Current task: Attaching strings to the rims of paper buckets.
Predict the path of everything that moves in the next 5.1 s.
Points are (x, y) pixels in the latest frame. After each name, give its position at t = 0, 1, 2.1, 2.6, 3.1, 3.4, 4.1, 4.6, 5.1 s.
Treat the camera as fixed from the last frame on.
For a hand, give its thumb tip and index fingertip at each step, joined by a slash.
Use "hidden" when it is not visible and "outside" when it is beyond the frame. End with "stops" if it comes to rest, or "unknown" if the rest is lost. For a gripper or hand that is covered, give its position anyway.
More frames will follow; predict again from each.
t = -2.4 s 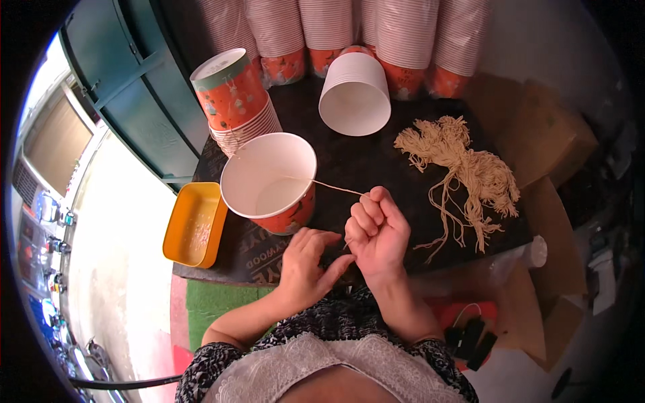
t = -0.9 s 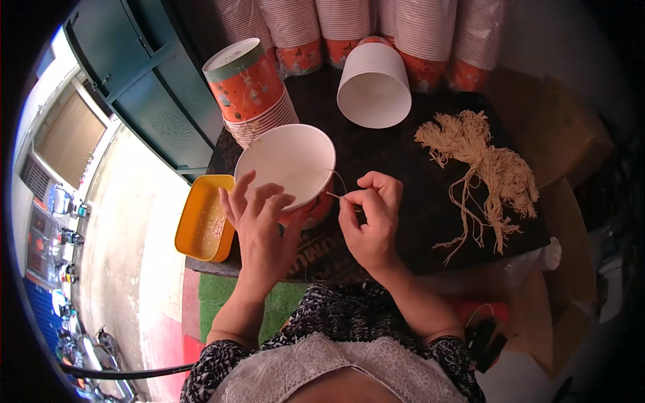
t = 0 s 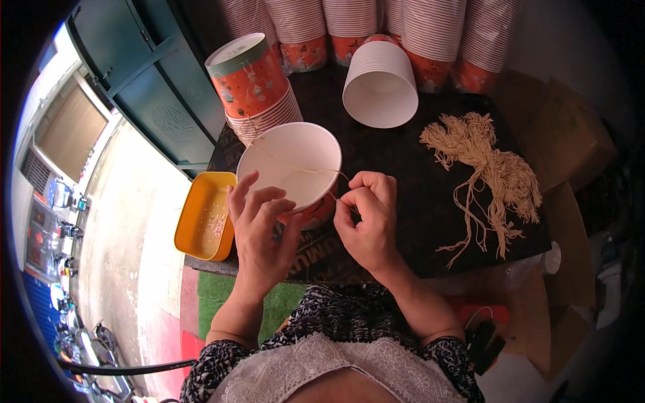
orange paper bucket: (292, 173) (291, 162) (290, 160) (285, 161) (287, 161) (292, 161) (296, 163) (301, 164) (296, 160)
left hand: (290, 215)/(288, 210) (315, 191)/(327, 179) (331, 194)/(324, 197) (333, 197)/(330, 191) (325, 187)/(325, 188) (327, 190)/(324, 184) (327, 190)/(329, 175) (328, 192)/(329, 149) (326, 194)/(329, 190)
right hand: (347, 202)/(348, 204) (336, 196)/(340, 195) (334, 207)/(335, 203) (370, 189)/(361, 193) (353, 180)/(344, 171) (339, 191)/(338, 180) (350, 178)/(343, 168) (341, 186)/(339, 181) (344, 178)/(340, 173)

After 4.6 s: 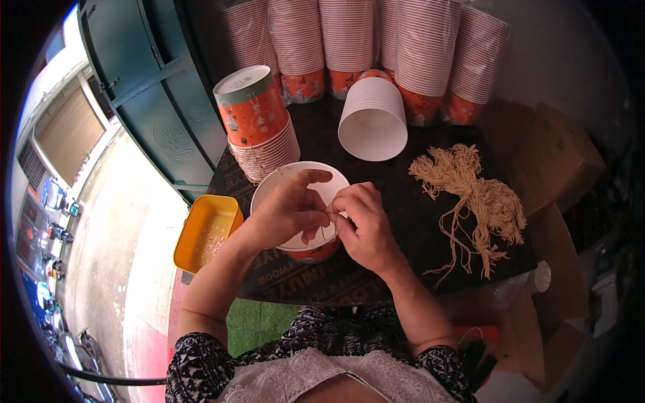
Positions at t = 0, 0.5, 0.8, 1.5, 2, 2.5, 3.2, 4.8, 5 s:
beige string: (331, 212) (332, 207) (330, 198) (334, 198) (330, 212) (325, 206) (324, 204) (318, 210) (314, 207)
left hand: (325, 220)/(327, 180) (323, 221)/(326, 217) (327, 218)/(328, 214) (325, 221)/(323, 218) (325, 222)/(320, 216) (321, 221)/(320, 211) (314, 217)/(314, 214) (312, 233)/(309, 229) (312, 236)/(313, 232)
right hand: (337, 215)/(336, 210) (340, 207)/(337, 203) (338, 199)/(332, 193) (339, 219)/(339, 212) (337, 227)/(338, 223) (339, 218)/(336, 212) (330, 219)/(332, 216) (328, 222)/(331, 218) (328, 225)/(331, 220)

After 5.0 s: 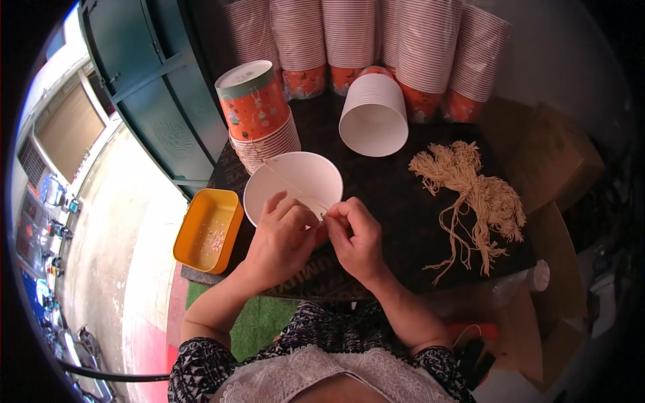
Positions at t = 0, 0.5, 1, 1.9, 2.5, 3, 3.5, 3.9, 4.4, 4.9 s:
orange paper bucket: (295, 191) (297, 190) (298, 192) (304, 199) (313, 196) (293, 211) (249, 232) (178, 194) (176, 113) (175, 80)
beige string: (313, 200) (315, 202) (318, 202) (339, 191) (326, 217) (366, 244) (332, 264) (262, 199) (212, 146) (209, 106)
left hand: (311, 230)/(312, 226) (313, 221)/(313, 216) (314, 228)/(315, 222) (305, 235)/(307, 238) (266, 241)/(251, 224) (272, 282)/(247, 263) (265, 304)/(185, 253) (193, 231)/(133, 212) (169, 124)/(135, 109) (165, 84)/(139, 75)
right hand: (327, 219)/(330, 214) (325, 227)/(324, 223) (326, 223)/(326, 223) (351, 205)/(352, 208) (341, 217)/(343, 205) (351, 247)/(347, 261) (310, 270)/(304, 279) (328, 245)/(321, 230) (375, 226)/(364, 231) (382, 228)/(371, 234)

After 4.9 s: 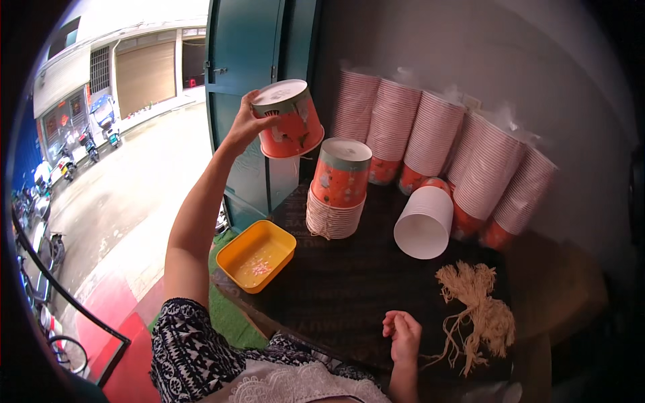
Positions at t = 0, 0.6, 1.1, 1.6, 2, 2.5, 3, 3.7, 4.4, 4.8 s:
orange paper bucket: (288, 119) (339, 133) (342, 163) (340, 163) (341, 165) (340, 166) (341, 167) (340, 172) (337, 177) (339, 169)
beige string: (305, 157) (339, 172) (339, 197) (336, 196) (336, 198) (337, 203) (336, 202) (336, 204) (333, 206) hidden
left hand: (281, 119)/(258, 92) (327, 130)/(319, 97) (339, 144)/(330, 111) (336, 146)/(330, 137) (331, 145)/(327, 141) (331, 152)/(327, 144) (330, 151)/(326, 143) (370, 151)/(356, 136) (352, 173)/(366, 157) (380, 169)/(375, 162)

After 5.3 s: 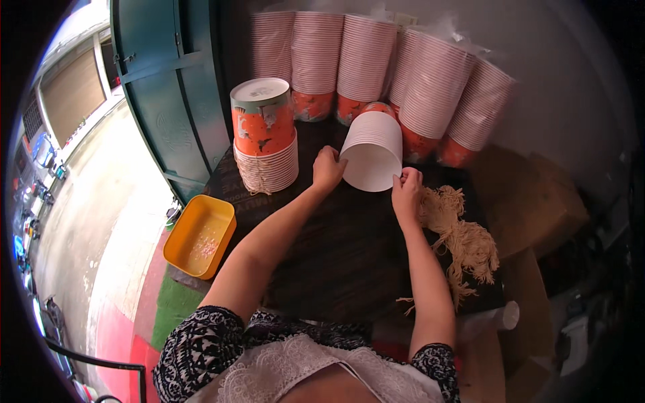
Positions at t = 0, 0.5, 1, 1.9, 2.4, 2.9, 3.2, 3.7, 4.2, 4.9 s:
orange paper bucket: (370, 165) (369, 168) (373, 197) (341, 220) (336, 223) (338, 221) (352, 221) (339, 210) (301, 212) (299, 213)
left hand: (344, 160)/(335, 156) (340, 159)/(336, 158) (326, 196)/(340, 172) (337, 250)/(344, 197) (334, 251)/(337, 240) (335, 257)/(334, 248) (334, 256)/(331, 247) (284, 238)/(280, 232) (193, 233)/(193, 230) (247, 253)/(257, 244)
right hand: (395, 175)/(402, 171) (400, 175)/(404, 173) (398, 211)/(391, 221) (367, 252)/(361, 248) (352, 253)/(351, 244) (346, 255)/(344, 246) (338, 259)/(341, 254) (335, 252)/(336, 247) (311, 259)/(311, 244) (441, 270)/(444, 265)

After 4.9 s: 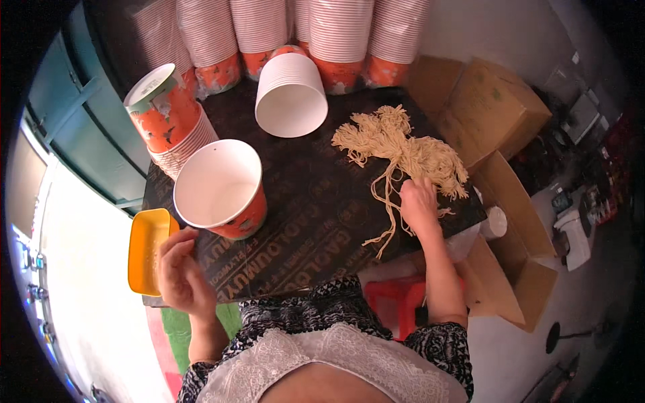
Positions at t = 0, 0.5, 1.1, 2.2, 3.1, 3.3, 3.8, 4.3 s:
orange paper bucket: (223, 189) (223, 189) (223, 189) (223, 189) (221, 206) stops
beige string: (390, 196) (345, 198) (317, 207) (321, 228) (329, 223) stops
left hand: (183, 256)/(187, 243) (261, 255)/(268, 244) (281, 261)/(280, 259) (201, 238)/(199, 238) (233, 235)/(226, 236) (222, 236)/(216, 236) (219, 237)/(213, 238) (238, 219)/(249, 200)
right hand: (405, 196)/(407, 190) (323, 211)/(320, 219) (308, 211)/(302, 216) (272, 249)/(274, 250) (282, 241)/(288, 240) (279, 239)/(285, 238) (275, 235)/(280, 234) (266, 228)/(271, 226)

